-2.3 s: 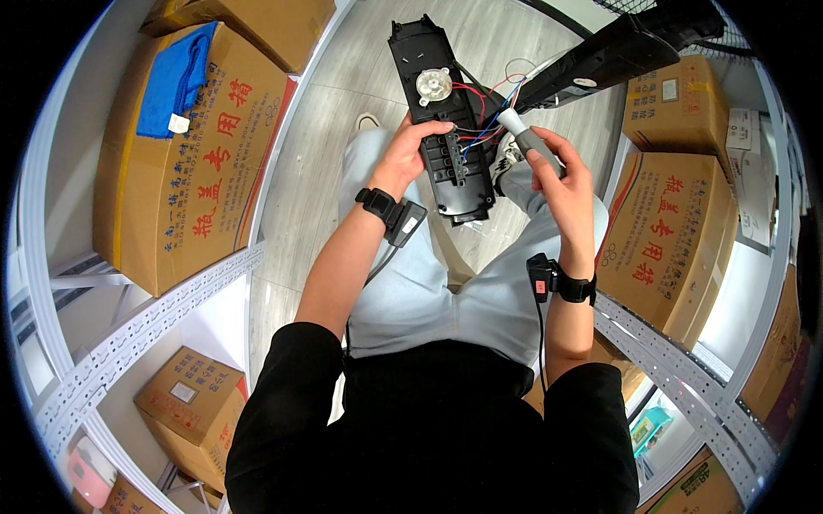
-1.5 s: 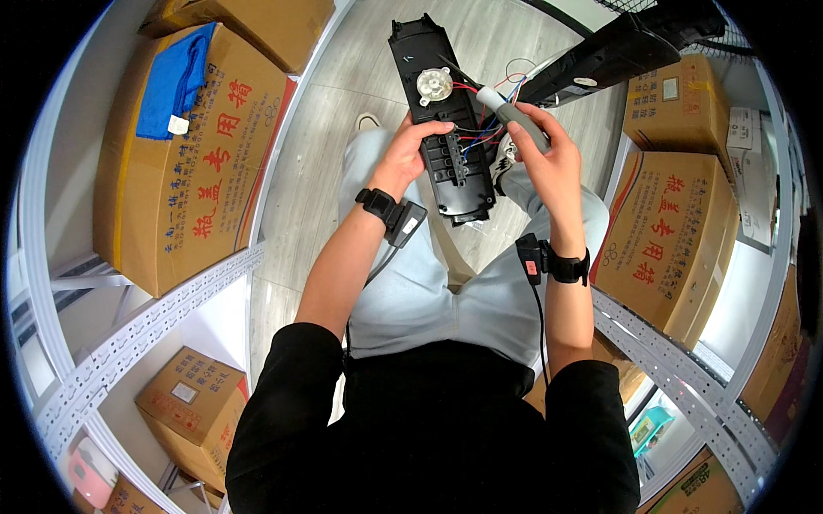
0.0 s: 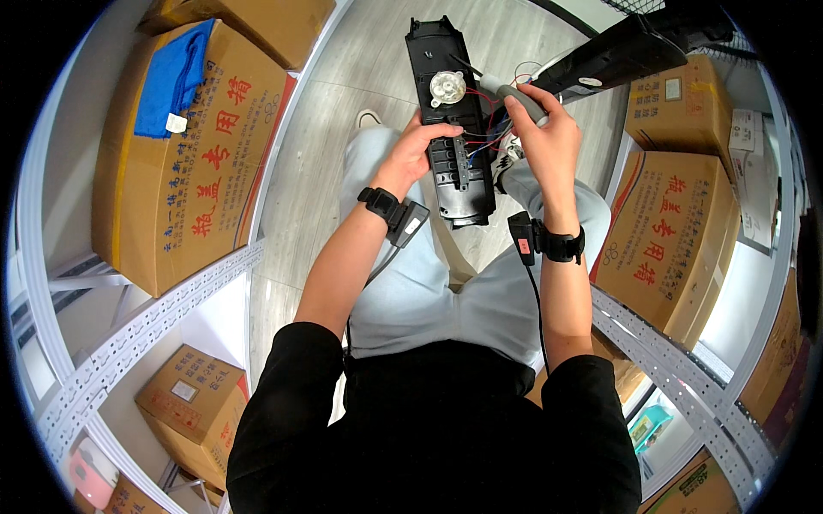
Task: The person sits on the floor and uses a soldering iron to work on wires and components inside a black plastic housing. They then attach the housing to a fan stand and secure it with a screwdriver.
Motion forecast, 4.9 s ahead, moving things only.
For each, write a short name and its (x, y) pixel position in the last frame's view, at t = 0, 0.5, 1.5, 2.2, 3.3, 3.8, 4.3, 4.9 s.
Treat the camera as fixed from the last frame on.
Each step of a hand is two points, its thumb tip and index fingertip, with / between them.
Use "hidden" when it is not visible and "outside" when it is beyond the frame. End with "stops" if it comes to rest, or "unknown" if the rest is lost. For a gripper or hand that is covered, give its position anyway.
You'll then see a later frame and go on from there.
gray and white screwdriver: (507, 94) (513, 94) (511, 95) (522, 100) (533, 165) stops
left hand: (459, 129)/(459, 106) (461, 134)/(454, 106) (464, 135)/(459, 106) (462, 134)/(458, 105) (460, 117)/(456, 102) (452, 108)/(456, 105) stops
right hand: (511, 101)/(521, 92) (519, 103)/(529, 95) (516, 105)/(527, 96) (532, 114)/(539, 104) (549, 180)/(549, 166) (549, 182)/(549, 167) stops

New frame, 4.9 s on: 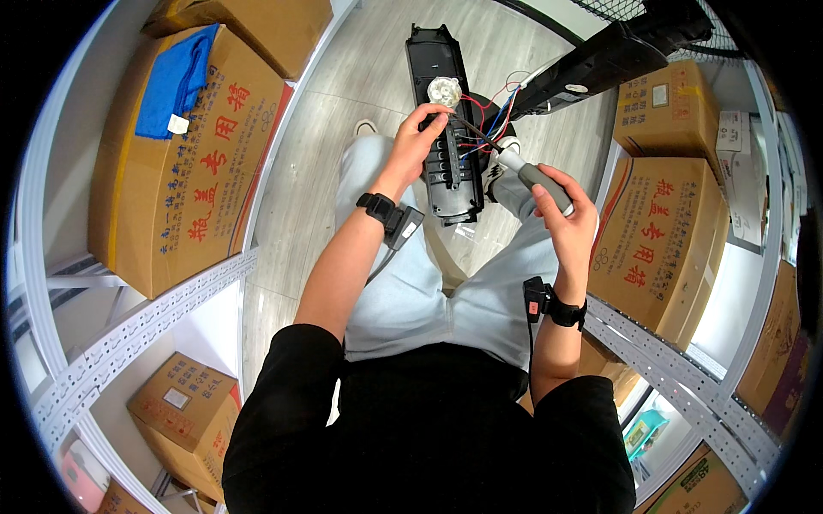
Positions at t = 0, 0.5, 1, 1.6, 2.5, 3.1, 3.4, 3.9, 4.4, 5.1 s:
gray and white screwdriver: (522, 168) (522, 166) (532, 153) (515, 150) (501, 133) (500, 133) (500, 130) (505, 129) (501, 129) (505, 122)
left hand: (446, 117)/(450, 115) (447, 117)/(452, 116) (459, 135)/(450, 91) stops
right hand: (534, 188)/(539, 168) (532, 192)/(538, 167) (545, 175)/(558, 158) (525, 163)/(537, 146) (516, 138)/(531, 110) (506, 138)/(530, 108) (514, 139)/(533, 108) (510, 136)/(537, 107) (510, 131)/(527, 105) (521, 124)/(541, 113)

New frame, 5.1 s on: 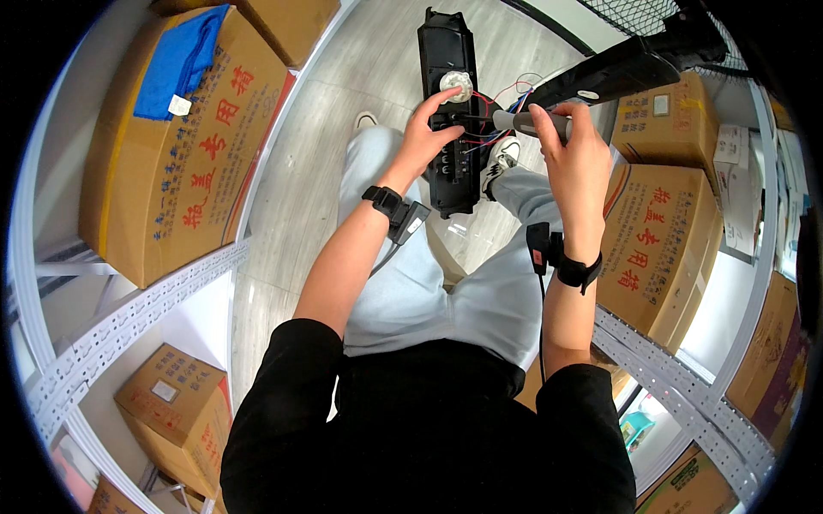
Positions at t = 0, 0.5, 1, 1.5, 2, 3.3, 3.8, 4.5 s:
gray and white screwdriver: (519, 122) (517, 125) (520, 123) (517, 122) (518, 123) (513, 121) (527, 121) (532, 93)
right hand: (535, 126)/(554, 116) (534, 128)/(553, 112) (534, 124)/(555, 116) (528, 121)/(547, 102) (528, 128)/(548, 120) (523, 129)/(541, 113) (539, 128)/(558, 112) (541, 104)/(559, 95)

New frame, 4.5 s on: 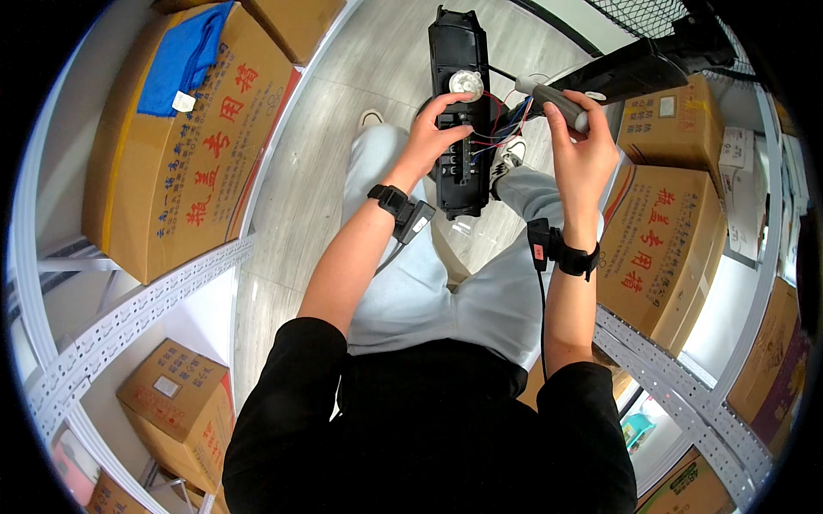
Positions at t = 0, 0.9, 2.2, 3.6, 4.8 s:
gray and white screwdriver: (539, 93) (545, 136) (540, 143) stops
left hand: (470, 130)/(469, 97) (460, 104)/(463, 91) (463, 114)/(465, 108) stops
right hand: (547, 104)/(566, 95) (564, 156)/(581, 142) (557, 163)/(573, 148) (552, 172)/(566, 155) (551, 174)/(562, 157)

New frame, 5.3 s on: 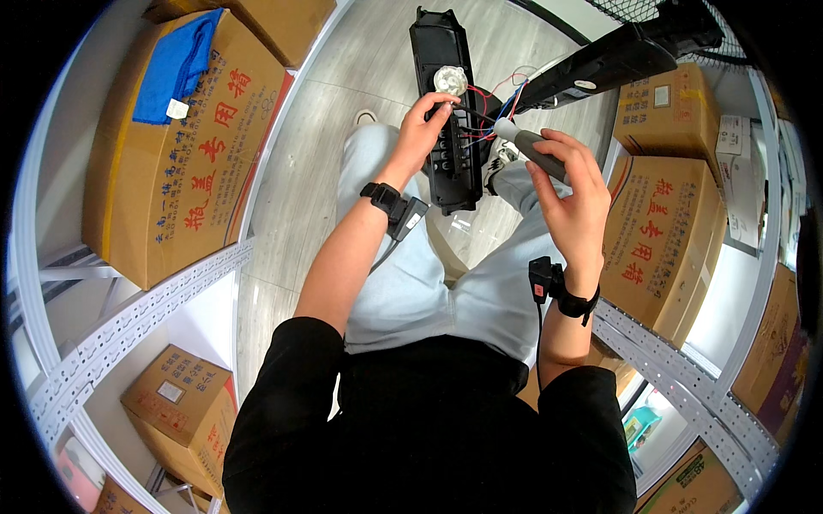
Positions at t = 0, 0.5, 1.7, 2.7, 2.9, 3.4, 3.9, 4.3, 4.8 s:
gray and white screwdriver: (521, 137) (530, 194) (511, 189) (516, 185) (517, 185) (514, 184) stops
left hand: (452, 108)/(458, 101) (457, 120)/(443, 79) stops
right hand: (536, 166)/(542, 148) (548, 210)/(559, 194) (511, 199)/(537, 169) (524, 187)/(542, 163) (525, 192)/(540, 167) (529, 195)/(546, 174) (527, 189)/(544, 174) (525, 188)/(551, 169) (528, 187)/(547, 166)

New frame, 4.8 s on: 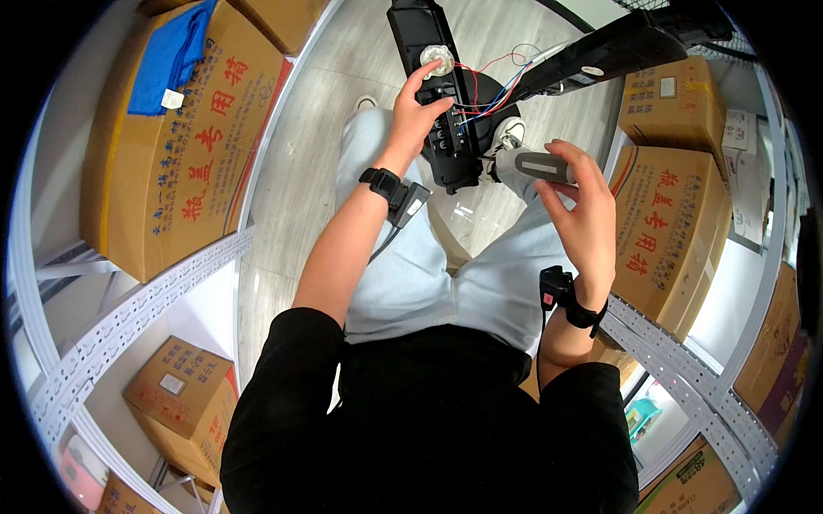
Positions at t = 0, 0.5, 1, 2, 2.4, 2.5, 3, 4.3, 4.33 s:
left hand: (453, 104)/(442, 64) (451, 101)/(438, 62) (452, 101)/(438, 61) (451, 101)/(436, 61) (451, 101)/(436, 61) (451, 101)/(436, 60) (451, 100)/(436, 60) (451, 102)/(424, 52) (451, 102)/(420, 50)

